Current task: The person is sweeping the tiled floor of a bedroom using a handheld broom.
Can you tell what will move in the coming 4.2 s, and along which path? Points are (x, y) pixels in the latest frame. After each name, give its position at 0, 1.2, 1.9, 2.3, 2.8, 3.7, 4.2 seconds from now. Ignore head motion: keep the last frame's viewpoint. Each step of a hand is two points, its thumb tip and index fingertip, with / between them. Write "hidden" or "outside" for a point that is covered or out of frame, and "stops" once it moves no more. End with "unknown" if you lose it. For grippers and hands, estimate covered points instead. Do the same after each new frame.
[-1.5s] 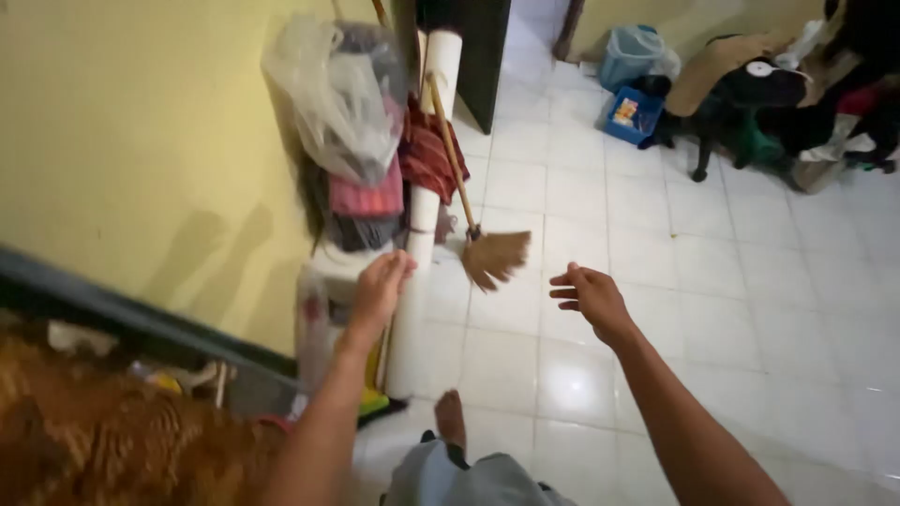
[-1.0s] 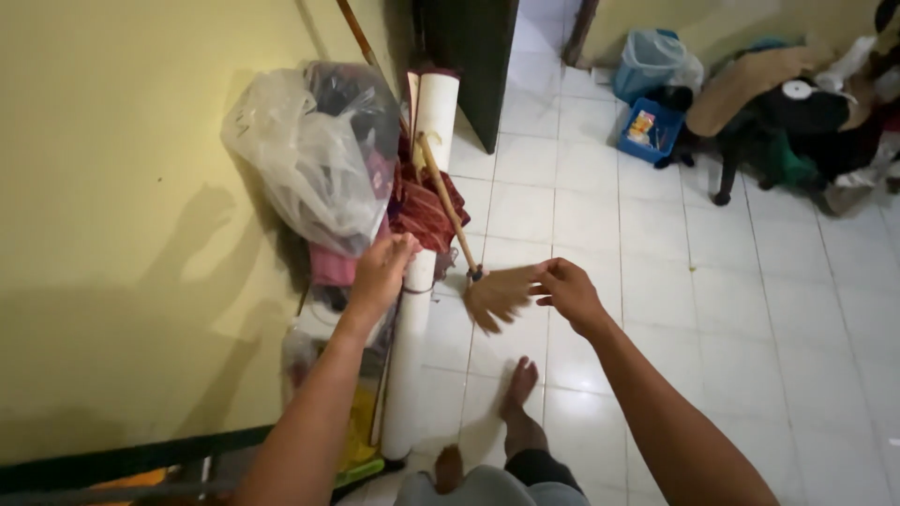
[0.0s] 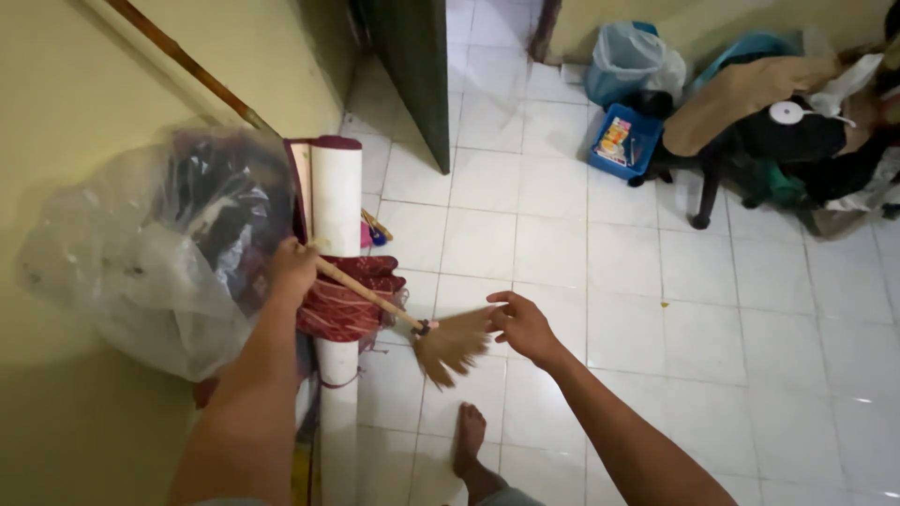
straw broom with wooden handle: (388, 306) (558, 242) (535, 142) (531, 79) (526, 19) (563, 117) (486, 63)
dark green door: (408, 67) (408, 67) (408, 67) outside outside outside (247, 3)
left hand: (315, 244)/(302, 249) (572, 199)/(579, 180) outside outside outside (428, 14)/outside outside
right hand: (493, 312)/(488, 300) (547, 193)/(522, 200) (547, 93)/(533, 100) (552, 9)/(542, 19) outside (571, 62)/(569, 63) outside

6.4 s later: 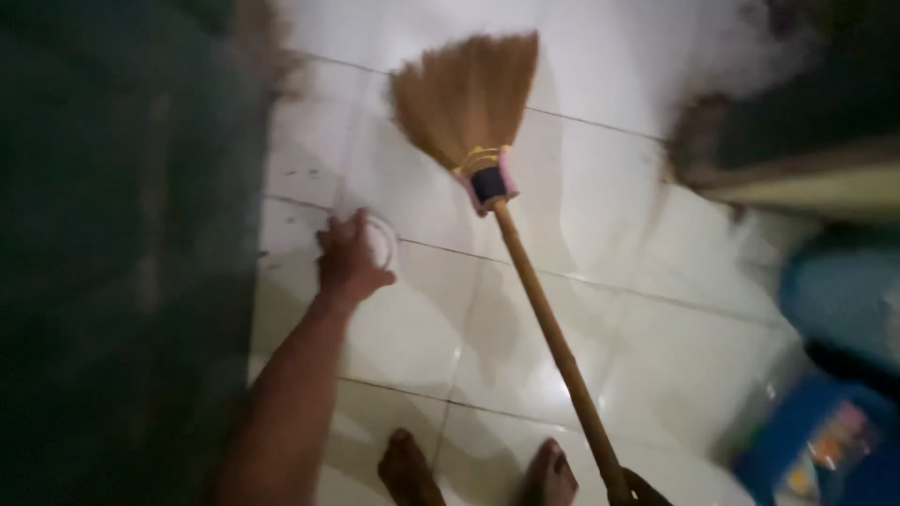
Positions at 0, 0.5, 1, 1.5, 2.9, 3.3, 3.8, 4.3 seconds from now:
straw broom with wooden handle: (515, 250) (684, 445) (678, 448) (672, 450) outside outside outside hidden
dark green door: (124, 253) (124, 253) (124, 253) (124, 253) outside outside outside hidden
small can with white lid: (373, 246) (615, 294) (750, 344) hidden (739, 359) stops
left hand: (394, 278)/(362, 208) (623, 339)/(635, 257) (753, 387)/(782, 320) (664, 361)/(670, 305) outside unknown
right hand: (553, 454)/(541, 460) (580, 469)/(593, 456) unknown

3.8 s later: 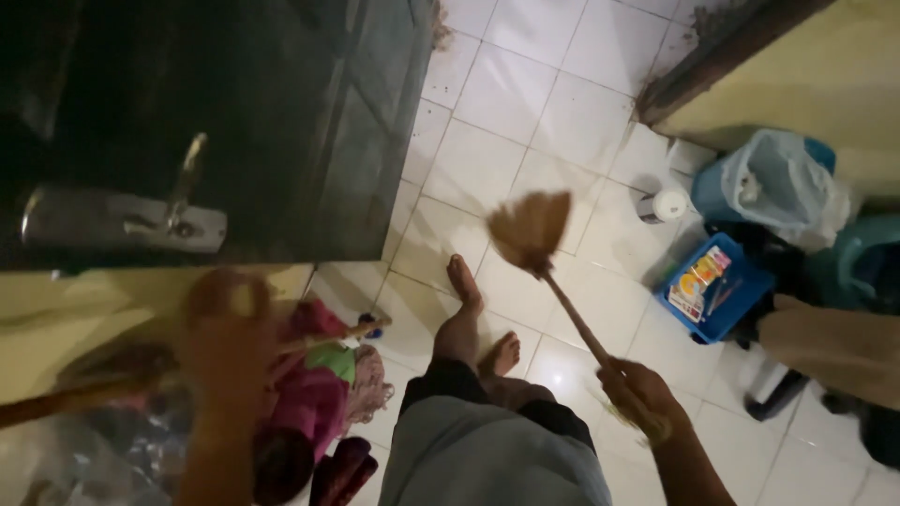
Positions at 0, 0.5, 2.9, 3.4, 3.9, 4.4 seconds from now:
straw broom with wooden handle: (574, 315) (588, 382) (418, 349) (422, 230) (436, 334) (440, 364)
dark green door: (225, 126) (206, 130) hidden hidden hidden (542, 155)
left hand: (261, 293)/(245, 275) (121, 265)/(79, 255) unknown
right hand: (607, 360)/(598, 372) (602, 477)/(605, 460) (432, 423)/(436, 389) (420, 216)/(424, 243) (474, 396)/(473, 416) (508, 500)/(505, 471)

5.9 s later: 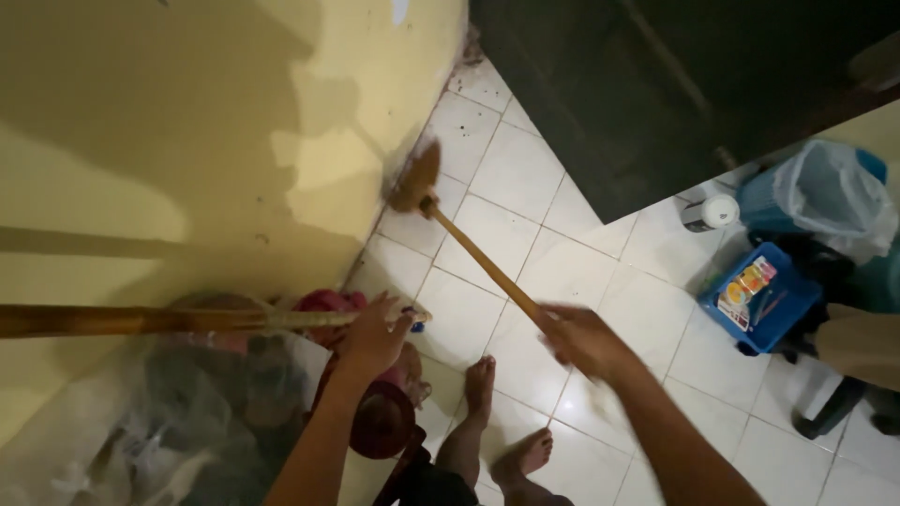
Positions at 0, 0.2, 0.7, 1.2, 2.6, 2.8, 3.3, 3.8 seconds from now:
straw broom with wooden handle: (478, 256) (485, 264) (652, 447) (587, 420) (767, 437) (710, 380) (727, 477) (753, 458)
dark green door: (654, 84) (654, 84) (654, 84) (654, 84) hidden outside outside outside
left hand: (408, 318)/(396, 303) (411, 321)/(402, 307) (463, 314)/(449, 297) (473, 329)/(459, 312) unknown
right hand: (543, 323)/(545, 315) (541, 313)/(537, 325) outside outside outside (738, 484)/(716, 472) outside outside

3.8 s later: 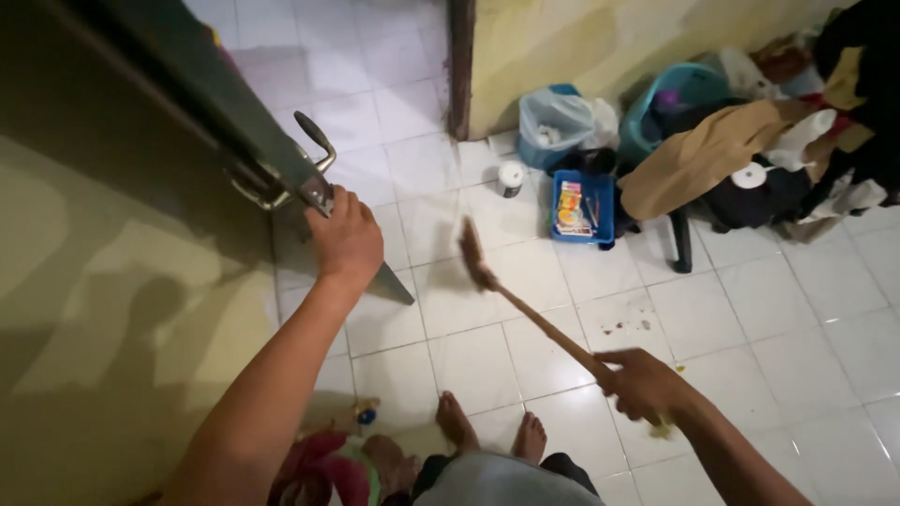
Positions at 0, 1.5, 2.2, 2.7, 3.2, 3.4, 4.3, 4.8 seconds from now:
straw broom with wooden handle: (539, 319) (611, 314) (480, 253) (567, 257) (747, 324) (792, 333) (712, 379) (714, 386)
dark green door: (197, 126) (72, 213) (777, 155) stops
left hand: (368, 232)/(357, 213) (202, 317)/(160, 307) (567, 255)/(569, 224) (651, 281)/(654, 272) (741, 353)/(743, 339) (783, 365)/(796, 347) (868, 238)/(859, 231) (814, 240)/(811, 243)
right hand: (601, 380)/(593, 371) (636, 351)/(637, 345) (526, 258)/(532, 241) (589, 287)/(602, 280) (705, 349)/(710, 348) (740, 360)/(751, 361) (718, 417)/(718, 414) (647, 400)/(637, 399)

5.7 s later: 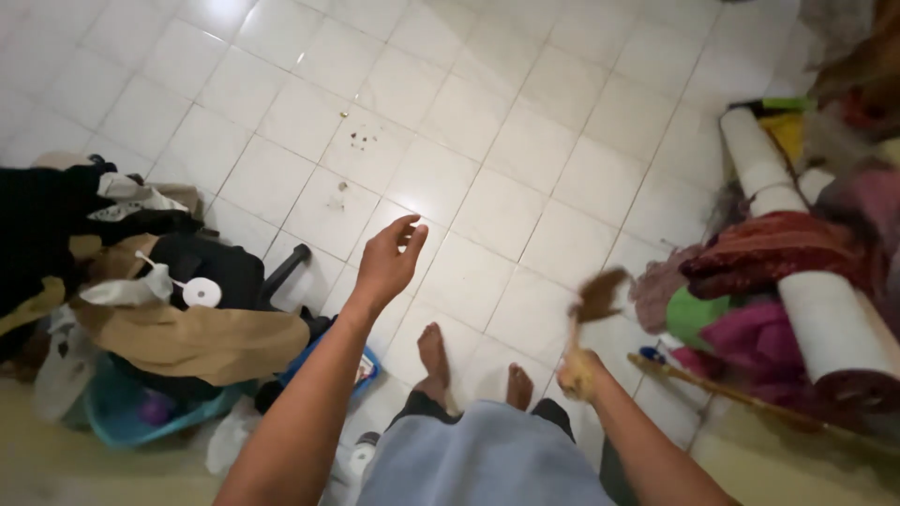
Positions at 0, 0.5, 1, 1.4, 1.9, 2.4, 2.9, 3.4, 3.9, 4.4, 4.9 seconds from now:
straw broom with wooden handle: (575, 330) (440, 261) (631, 244) (622, 251) (535, 171) (724, 146) (644, 119) (578, 56) (755, 78) (730, 44) (829, 55)
left hand: (423, 229)/(415, 218) (415, 178)/(410, 170) (484, 130)/(478, 125) (542, 85)/(529, 85) (579, 56)/(563, 57) (601, 9)/(586, 16) outside outside outside outside outside
right hand: (566, 354)/(564, 360) (465, 281)/(463, 293) (644, 304)/(644, 307) (610, 279)/(610, 282) (562, 202)/(565, 209) (726, 204)/(725, 209) (646, 143)/(644, 151) (606, 100)/(600, 107) (723, 122)/(720, 134) (761, 79)/(750, 90) (783, 106)/(781, 118)

